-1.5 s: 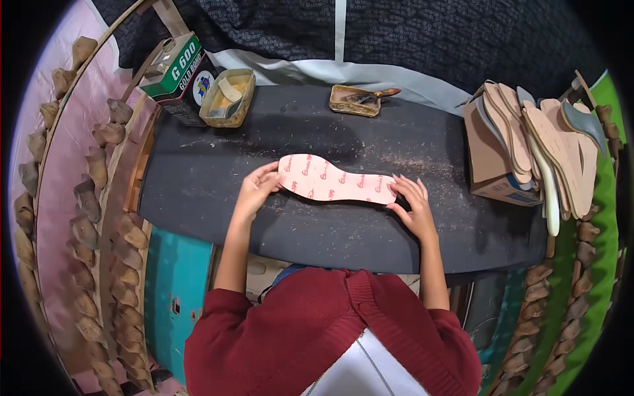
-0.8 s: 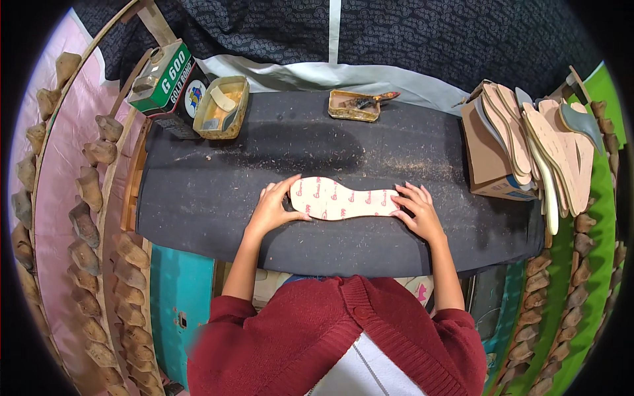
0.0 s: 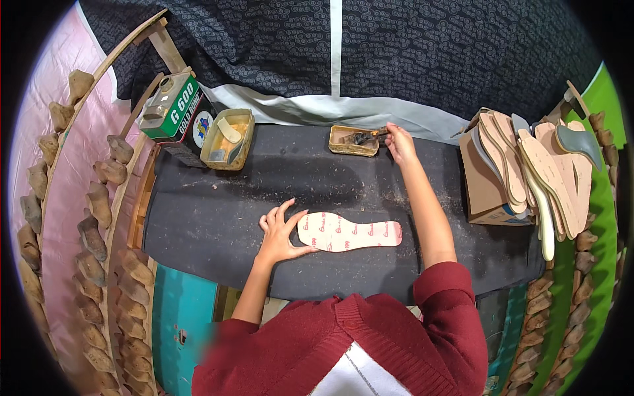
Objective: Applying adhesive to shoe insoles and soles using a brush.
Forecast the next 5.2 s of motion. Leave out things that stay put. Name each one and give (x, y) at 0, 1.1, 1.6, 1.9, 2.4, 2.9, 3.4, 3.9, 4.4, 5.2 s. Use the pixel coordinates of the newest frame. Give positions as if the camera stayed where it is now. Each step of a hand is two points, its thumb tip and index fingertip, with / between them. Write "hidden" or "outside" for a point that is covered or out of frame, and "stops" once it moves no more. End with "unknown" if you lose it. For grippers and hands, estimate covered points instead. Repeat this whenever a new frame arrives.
glue brush with wooden handle: (371, 136) (384, 130) (386, 138) (382, 147) (345, 216) (340, 219) (372, 226) (339, 216) (400, 236) (398, 227)
right hand: (388, 123)/(387, 123) (397, 121)/(396, 120) (417, 135)/(410, 136) (410, 150)/(402, 151) (382, 201)/(374, 200) (358, 210)/(362, 205) (393, 219)/(399, 215) (354, 206)/(361, 202) (415, 227)/(421, 224) (412, 219)/(418, 216)

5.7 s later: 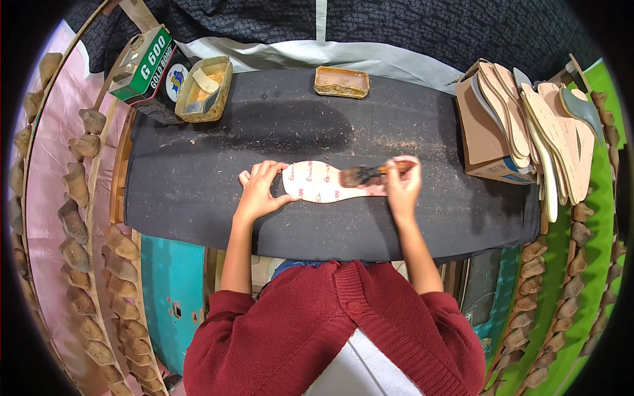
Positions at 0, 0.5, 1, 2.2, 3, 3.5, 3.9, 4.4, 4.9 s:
glue brush with wooden handle: (376, 172) (375, 165) (417, 168) (419, 177) (386, 183) (406, 185) (423, 191) (427, 185) (421, 180)
right hand: (391, 162)/(398, 159) (389, 155)/(395, 151) (428, 157)/(433, 156) (431, 168)/(436, 165) (403, 173)/(409, 170) (419, 176)/(425, 174) (435, 184)/(441, 181) (437, 177)/(443, 175) (426, 171)/(431, 168)

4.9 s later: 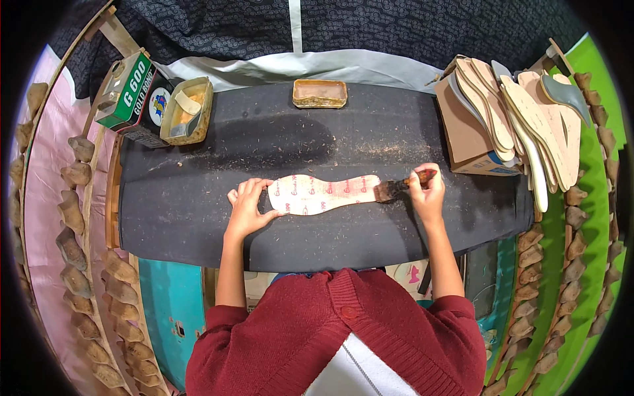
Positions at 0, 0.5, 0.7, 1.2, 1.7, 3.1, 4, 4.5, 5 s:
glue brush with wooden handle: (405, 184) (400, 186) (388, 183) (381, 176) (398, 175) (348, 87) (352, 67) (329, 152) (311, 177)
left hand: (281, 215)/(270, 184) (281, 215)/(270, 184) (282, 215)/(270, 183) (282, 216)/(271, 184) (282, 215)/(270, 183) (273, 205)/(264, 173) (278, 210)/(266, 179) (279, 212)/(267, 177) (270, 208)/(265, 184)
right hand: (410, 174)/(415, 171) (405, 176)/(410, 172) (393, 175)/(399, 171) (391, 165)/(396, 161) (414, 165)/(419, 162) (359, 76)/(362, 71) (354, 55)/(357, 55) (346, 131)/(348, 131) (321, 165)/(327, 161)

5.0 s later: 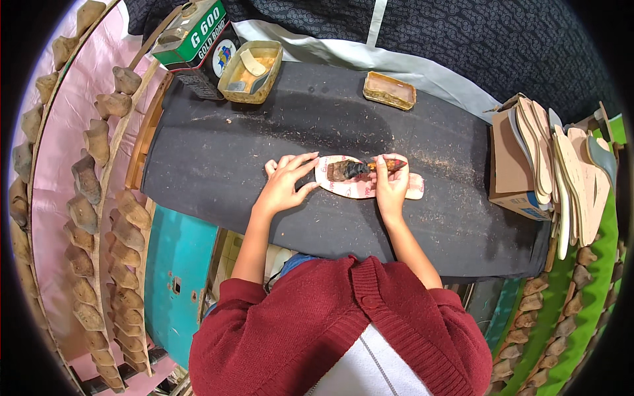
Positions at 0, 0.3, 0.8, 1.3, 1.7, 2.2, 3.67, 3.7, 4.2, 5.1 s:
glue brush with wooden handle: (367, 168) (365, 170) (366, 171) (407, 184) (375, 175) (373, 179) (372, 183) (373, 182) (437, 192) (450, 192)
right hand: (380, 159)/(385, 157) (376, 162)/(384, 158) (378, 165)/(387, 162) (417, 178)/(425, 175) (387, 167)/(396, 163) (383, 171)/(391, 167) (389, 175)/(399, 169) (387, 174)/(396, 168) (448, 186)/(455, 183) (461, 184)/(468, 183)

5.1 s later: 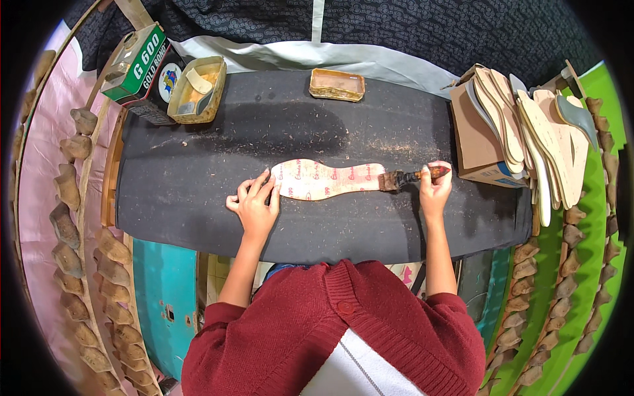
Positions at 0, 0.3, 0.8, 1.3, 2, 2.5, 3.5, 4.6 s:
glue brush with wooden handle: (414, 176) (419, 174) (412, 178) (418, 180) (411, 172) (417, 163) (420, 172) (372, 82)
left hand: (277, 188)/(273, 181) (276, 189)/(272, 181) (276, 188)/(273, 181) (277, 189)/(273, 181) (277, 188)/(273, 181) (277, 189)/(271, 180) (276, 190)/(269, 174) (279, 194)/(265, 168)
right hand: (424, 167)/(432, 164) (428, 166)/(435, 163) (428, 169)/(434, 165) (431, 172)/(438, 170) (422, 161)/(429, 159) (430, 155)/(435, 154) (433, 165)/(440, 163) (385, 80)/(387, 86)

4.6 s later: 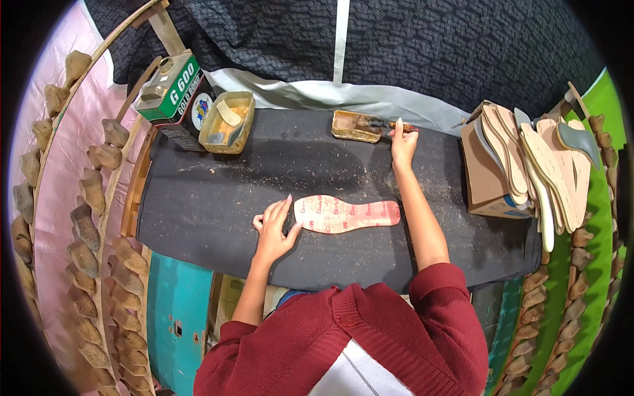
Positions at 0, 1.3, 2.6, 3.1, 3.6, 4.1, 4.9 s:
pale insole with red print: (345, 215) (338, 213) (349, 217) (346, 221) (305, 308) (262, 370) (251, 353)
glue brush with wooden handle: (386, 125) (369, 130) stops
left hand: (298, 226)/(287, 201) (300, 225)/(287, 170) (325, 203)/(319, 131) (313, 197)/(314, 192) (246, 287)/(247, 278) (224, 369)/(225, 361) (231, 355)/(232, 353)
right hand: (398, 121)/(400, 127) (404, 157)/(397, 160) (346, 178)/(342, 164) (342, 173)/(341, 170) (262, 259)/(262, 261) (219, 354)/(222, 351) (258, 349)/(244, 338)

